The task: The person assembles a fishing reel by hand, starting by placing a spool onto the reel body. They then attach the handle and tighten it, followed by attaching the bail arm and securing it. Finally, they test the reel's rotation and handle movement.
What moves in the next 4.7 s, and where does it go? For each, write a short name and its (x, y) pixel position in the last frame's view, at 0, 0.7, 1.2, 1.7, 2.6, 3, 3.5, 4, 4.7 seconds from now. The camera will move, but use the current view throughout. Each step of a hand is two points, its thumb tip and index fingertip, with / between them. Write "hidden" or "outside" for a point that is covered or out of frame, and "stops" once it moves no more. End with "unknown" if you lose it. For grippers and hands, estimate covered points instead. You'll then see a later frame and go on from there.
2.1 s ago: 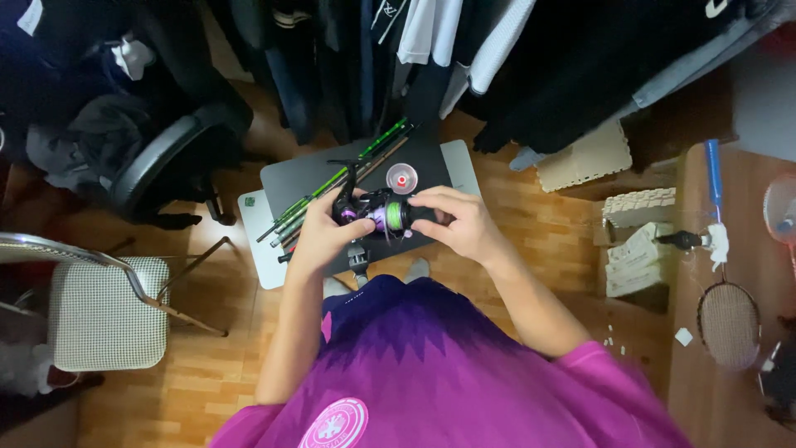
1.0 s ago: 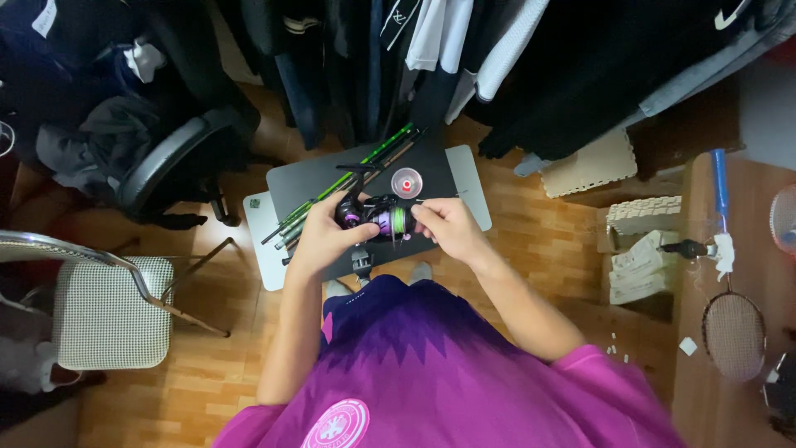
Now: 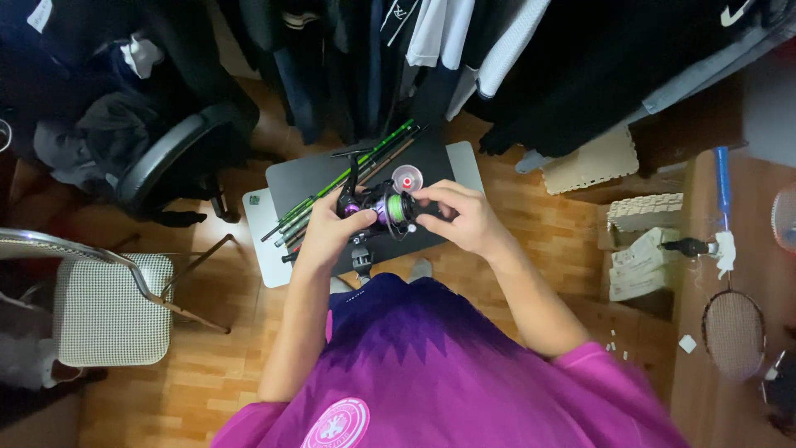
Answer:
right hand: (421, 220)/(417, 196) (425, 209)/(430, 202) (421, 224)/(421, 204) (419, 220)/(418, 200) (413, 225)/(407, 204) (414, 220)/(420, 213) (413, 224)/(407, 205) (414, 219)/(420, 215) (410, 218)/(414, 207)

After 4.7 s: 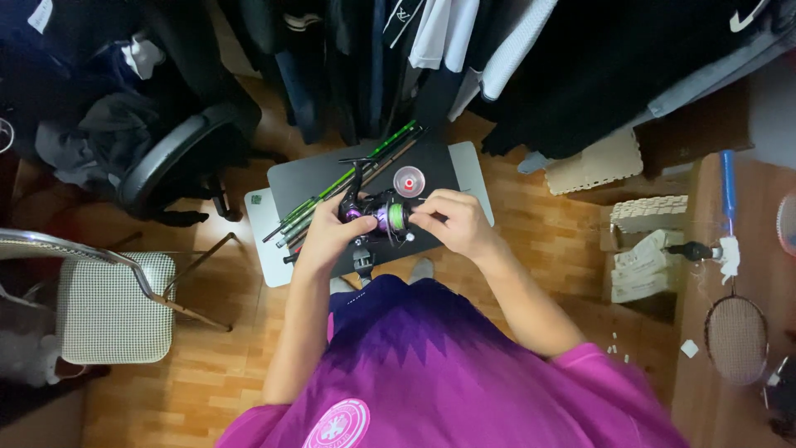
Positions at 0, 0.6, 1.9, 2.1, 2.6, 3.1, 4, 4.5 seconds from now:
right hand: (413, 220)/(417, 209) (413, 219)/(409, 201) (416, 212)/(423, 209) (419, 205)/(434, 217) (413, 220)/(412, 202) (418, 202)/(424, 223) (414, 224)/(420, 210) (422, 207)/(430, 223)

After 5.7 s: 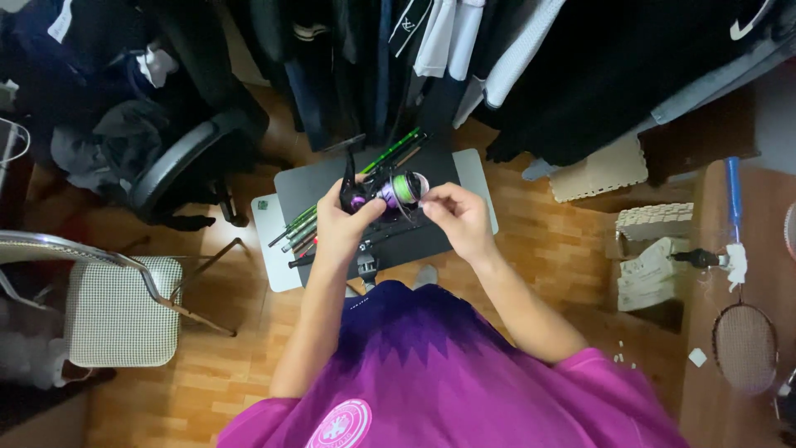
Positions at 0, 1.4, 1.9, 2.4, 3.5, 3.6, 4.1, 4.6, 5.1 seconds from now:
black reel crank handle: hidden hidden (403, 219) (403, 219) (403, 219) (403, 219) (405, 216) (405, 206) (402, 191)
left hand: (383, 203)/(368, 181) (306, 227)/(318, 203) (342, 248)/(337, 241) (349, 247)/(351, 255) (346, 231)/(352, 237) (344, 231)/(349, 241) (341, 230)/(348, 233) (341, 234)/(348, 237) (343, 226)/(350, 229)
right hand: (428, 204)/(425, 202) (383, 204)/(371, 197) (352, 242)/(357, 214) (367, 261)/(363, 244) (400, 230)/(404, 218) (398, 232)/(402, 217) (396, 225)/(405, 216) (398, 214)/(402, 208) (402, 199)/(400, 192)

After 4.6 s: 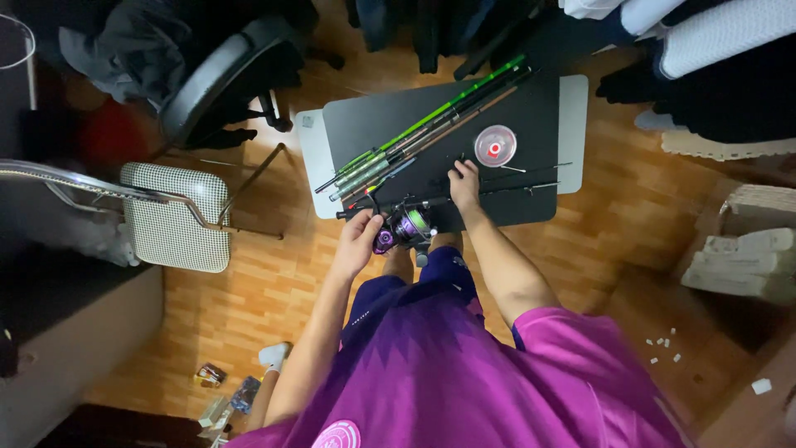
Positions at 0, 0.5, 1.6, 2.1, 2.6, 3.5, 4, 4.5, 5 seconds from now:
black reel crank handle: (460, 167) (462, 167) (488, 207) (497, 223) (482, 238) (436, 322) (438, 362) (434, 358) (424, 347)
left hand: (378, 218)/(386, 219) (382, 213)/(390, 215) (412, 219)/(421, 220) (391, 209)/(404, 208) (378, 213)/(393, 212) (383, 235)/(390, 226) (415, 273)/(401, 267) (423, 276)/(408, 271) (423, 269)/(401, 244)
right hand: (449, 169)/(456, 161) (460, 167)/(459, 156) (485, 184)/(492, 179) (503, 193)/(506, 179) (501, 198)/(497, 199) (434, 282)/(438, 269) (437, 305)/(452, 297) (441, 305)/(453, 305) (445, 302)/(438, 292)

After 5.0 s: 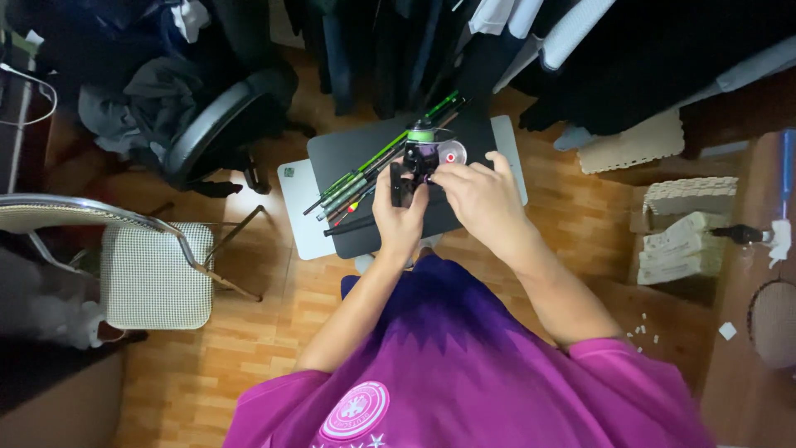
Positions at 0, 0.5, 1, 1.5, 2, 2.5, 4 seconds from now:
black reel crank handle: (438, 180) (446, 186) (452, 189) (460, 188) hidden hidden (265, 209)
left hand: (423, 185)/(403, 163) (418, 190)/(396, 166) (421, 191)/(408, 191) (415, 189)/(404, 177) (409, 194)/(407, 172) (435, 207)/(418, 156) (284, 256)/(301, 216)
right hand: (446, 190)/(439, 178) (460, 173)/(459, 161) (479, 168)/(473, 168) (501, 180)/(496, 175) (442, 203)/(445, 182) (445, 201)/(451, 181) (396, 205)/(401, 196)

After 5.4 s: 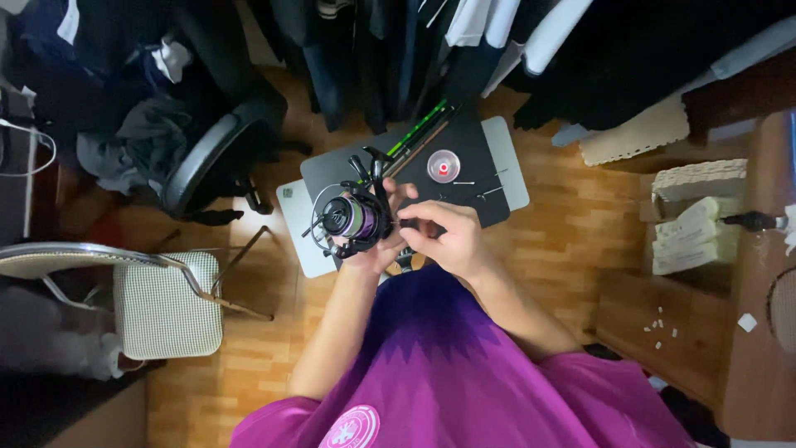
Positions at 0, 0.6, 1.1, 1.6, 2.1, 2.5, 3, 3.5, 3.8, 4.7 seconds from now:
black reel crank handle: (359, 169) (368, 172) (372, 173) (370, 177) (370, 177) (367, 179) (367, 178) (370, 177) (373, 180) (377, 178)
left hand: (341, 199)/(391, 184) (348, 194)/(397, 188) (350, 196)/(403, 191) (351, 202)/(403, 198) stops
right hand: (406, 231)/(406, 213) (404, 239)/(405, 217) (409, 237)/(411, 218) (405, 243)/(409, 215) (401, 244)/(409, 219) (405, 243)/(411, 231) (403, 245)/(408, 225) stops

